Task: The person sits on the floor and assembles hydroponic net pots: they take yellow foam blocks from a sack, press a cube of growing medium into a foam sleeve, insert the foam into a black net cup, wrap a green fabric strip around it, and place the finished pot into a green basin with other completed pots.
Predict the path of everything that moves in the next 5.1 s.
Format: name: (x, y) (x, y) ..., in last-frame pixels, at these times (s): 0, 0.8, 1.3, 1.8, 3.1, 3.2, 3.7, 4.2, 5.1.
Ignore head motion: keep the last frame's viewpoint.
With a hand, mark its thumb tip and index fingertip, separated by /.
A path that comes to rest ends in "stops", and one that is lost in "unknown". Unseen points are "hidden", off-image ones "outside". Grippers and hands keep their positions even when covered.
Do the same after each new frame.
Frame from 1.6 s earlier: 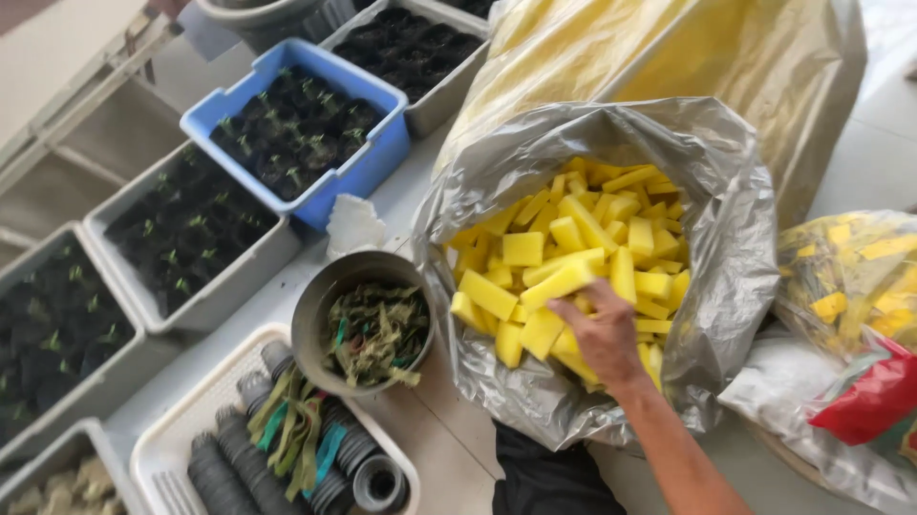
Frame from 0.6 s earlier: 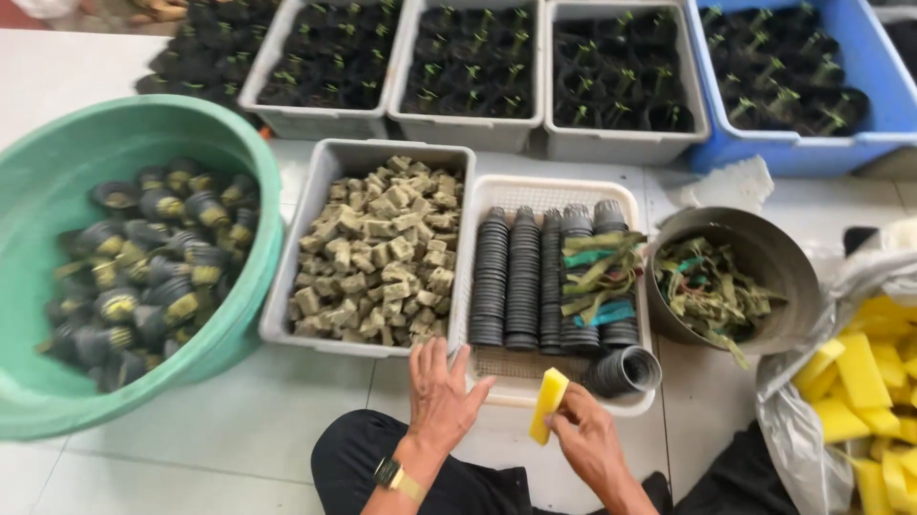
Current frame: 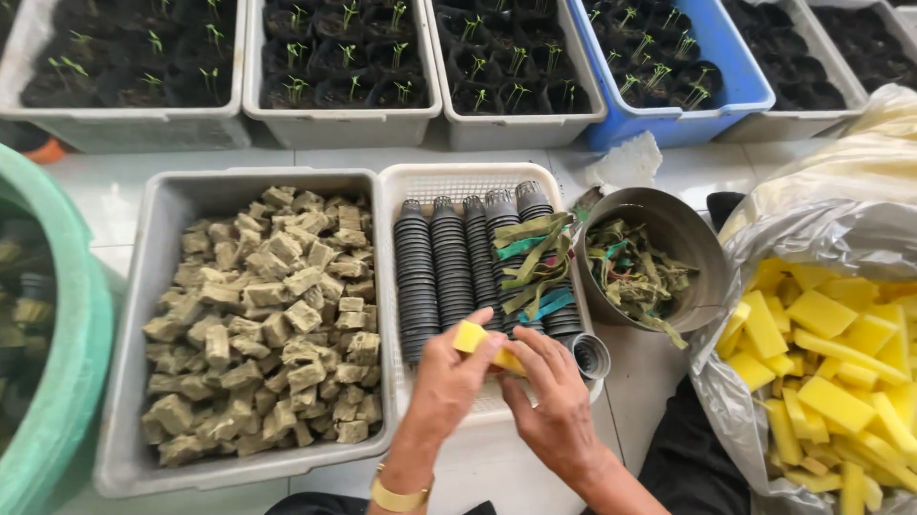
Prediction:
yellow foam strip: (489, 348) (447, 358) (394, 336) (428, 334) (471, 367) (471, 368) (473, 364) (431, 324) (447, 332)
olive green fabric strip: hidden hidden hidden hidden (490, 321) (487, 327) (490, 333) (477, 328) (468, 341)
left hand: (495, 345)/(495, 327) (442, 374)/(451, 337) (393, 348)/(397, 315) (421, 352)/(434, 329) (472, 377)/(478, 378) (471, 376)/(478, 378) (476, 371)/(480, 374) (451, 339)/(455, 336) (457, 348)/(459, 339)
right hand: (507, 384)/(511, 347) (518, 351)/(519, 317) (543, 325)/(539, 302) (548, 313)/(533, 297) (517, 286)/(512, 267) (516, 287)/(512, 269) (518, 292)/(508, 287) (499, 315)/(490, 306) (480, 339)/(473, 320)

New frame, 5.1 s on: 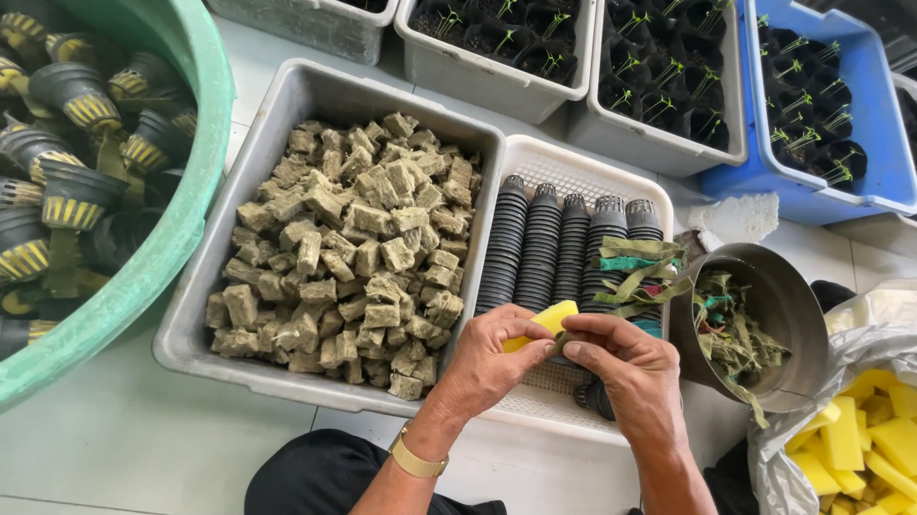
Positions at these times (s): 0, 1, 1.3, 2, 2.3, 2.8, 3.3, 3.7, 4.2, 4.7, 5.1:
yellow foam strip: (540, 326) (520, 319) (521, 315) (497, 289) (389, 267) (232, 199) (327, 240) (336, 238) (381, 233) (376, 215) (391, 219)
olive green fabric strip: (560, 343) (538, 341) (531, 349) (498, 322) (388, 287) (265, 224) (332, 264) (344, 261) hidden hidden hidden
tan growing medium cube: hidden hidden hidden hidden hidden hidden (433, 250) (448, 265) (454, 254) (440, 243) (442, 240)
left hand: (550, 347)/(551, 338) (522, 321)/(527, 306) (530, 328)/(529, 307) (479, 295)/(487, 286) (383, 280)/(385, 264) (222, 227)/(211, 210) (318, 261)/(325, 247) (332, 259)/(336, 244) (377, 249)/(389, 240) (371, 231)/(353, 177) (384, 237)/(376, 183)
right hand: (573, 346)/(571, 323) (553, 333)/(552, 318) (546, 327)/(545, 312) (508, 289)/(513, 253) (405, 286)/(418, 233) (469, 288)/(462, 271) (443, 259)/(444, 236) (454, 281)/(457, 261) (474, 258)/(461, 240) (459, 258)/(455, 235) (460, 250)/(457, 232)

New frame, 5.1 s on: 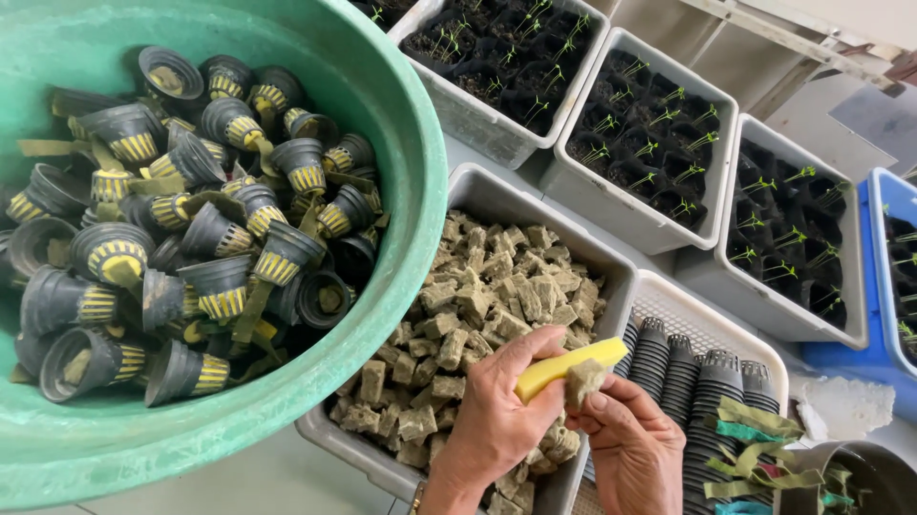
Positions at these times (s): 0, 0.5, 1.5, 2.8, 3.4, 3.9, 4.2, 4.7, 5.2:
yellow foam strip: (570, 368) (584, 391) (596, 409) (578, 378) (591, 386) (594, 382) (609, 380) (614, 398) (619, 391)
tan growing medium cube: (585, 381) (599, 387) (597, 381) (611, 381) (625, 391) (628, 385) (622, 364) (625, 375) (629, 377)
left hand: (559, 382)/(561, 328) (557, 389)/(572, 375) (576, 401)/(581, 374) (578, 384)/(583, 366) (595, 400)/(599, 388) (601, 391)/(608, 384) (600, 394)/(605, 369) (612, 410)/(614, 394) (614, 404)/(614, 388)
right hand: (603, 397)/(599, 375) (617, 403)/(614, 384) (609, 399)/(619, 385) (606, 407)/(619, 372) (613, 412)/(617, 389) (615, 396)/(620, 381) (620, 378)/(620, 368) (629, 391)/(623, 384) (625, 415)/(623, 393)

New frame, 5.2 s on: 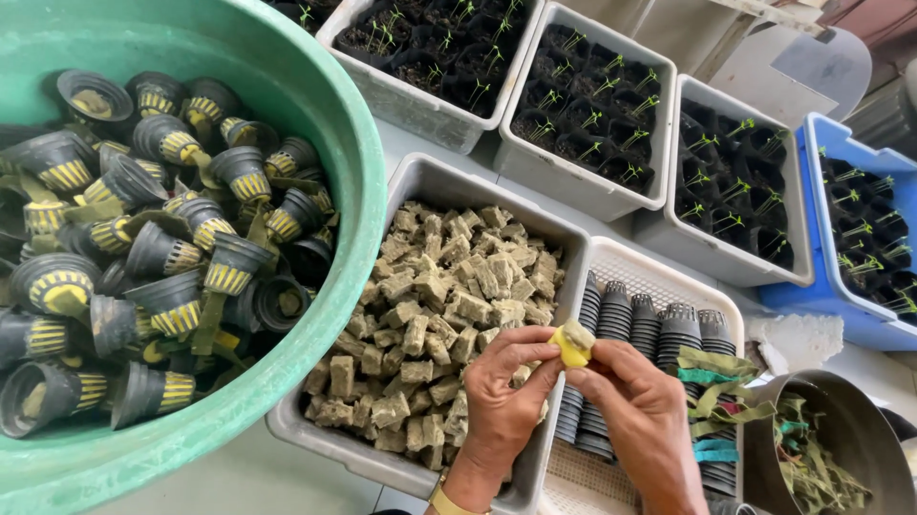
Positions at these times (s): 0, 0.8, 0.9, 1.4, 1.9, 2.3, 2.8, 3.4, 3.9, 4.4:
yellow foam strip: (570, 351) (558, 366) (563, 368) (751, 508) outside outside outside outside outside outside
tan growing medium cube: (577, 336) (571, 359) (576, 360) (783, 505) outside outside outside outside outside hidden
left hand: (566, 363)/(563, 348) (541, 372)/(542, 360) (546, 375)/(547, 360) (586, 452)/(586, 440) outside outside outside outside outside outside
right hand: (578, 372)/(576, 352) (569, 382)/(573, 360) (570, 382)/(574, 359) outside/(782, 501) outside outside outside outside outside outside

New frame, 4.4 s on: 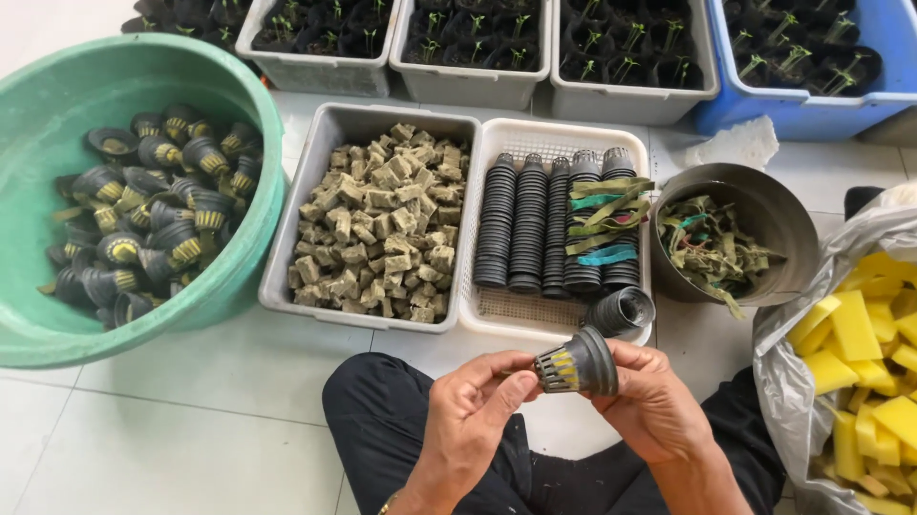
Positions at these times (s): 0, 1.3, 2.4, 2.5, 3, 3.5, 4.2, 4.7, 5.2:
yellow foam strip: (563, 370) (581, 387) (573, 415) (580, 415) (580, 412) (555, 408) (514, 401) (531, 397) (513, 386)
olive green fabric strip: hidden (559, 435) (553, 425) (553, 424) (536, 417) hidden hidden (512, 355) hidden
tan growing medium cube: hidden hidden hidden hidden hidden hidden (522, 393) (513, 390) (504, 387)
black net cup: (579, 365) (596, 386) (592, 412) (596, 411) (600, 410) (563, 412) (526, 404) (523, 415) (510, 397)
left hand: (529, 382)/(532, 361) (566, 429)/(556, 355) (581, 443)/(574, 393) (578, 443)/(572, 388) (545, 423)/(551, 417) (544, 433)/(546, 375) (531, 418)/(511, 366) (521, 420)/(516, 368) (521, 418)/(512, 356)
right hand: (602, 366)/(581, 349) (613, 390)/(599, 377) (602, 416)/(586, 402) (607, 416)/(590, 402) (611, 409)/(593, 395) (572, 419)/(571, 412) (520, 474)/(543, 413) (500, 487)/(521, 407) (530, 446)/(533, 383)

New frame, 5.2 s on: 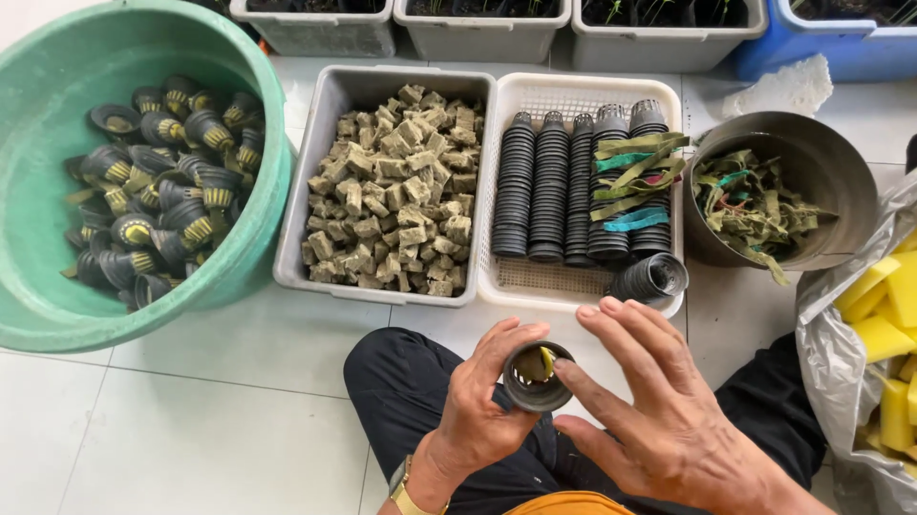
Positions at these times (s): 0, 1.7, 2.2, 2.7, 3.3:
yellow foam strip: (542, 363) (537, 360) (247, 261) hidden hidden
tan growing medium cube: (532, 365) (553, 348) hidden hidden hidden
black net cup: (539, 375) (553, 346) (227, 244) hidden hidden
left hand: (550, 395)/(539, 331) (551, 374)/(538, 334) (269, 271)/(255, 253) (166, 262)/(164, 249) (529, 298)/(512, 256)
right hand: (561, 426)/(564, 361) (564, 382)/(569, 356) unknown

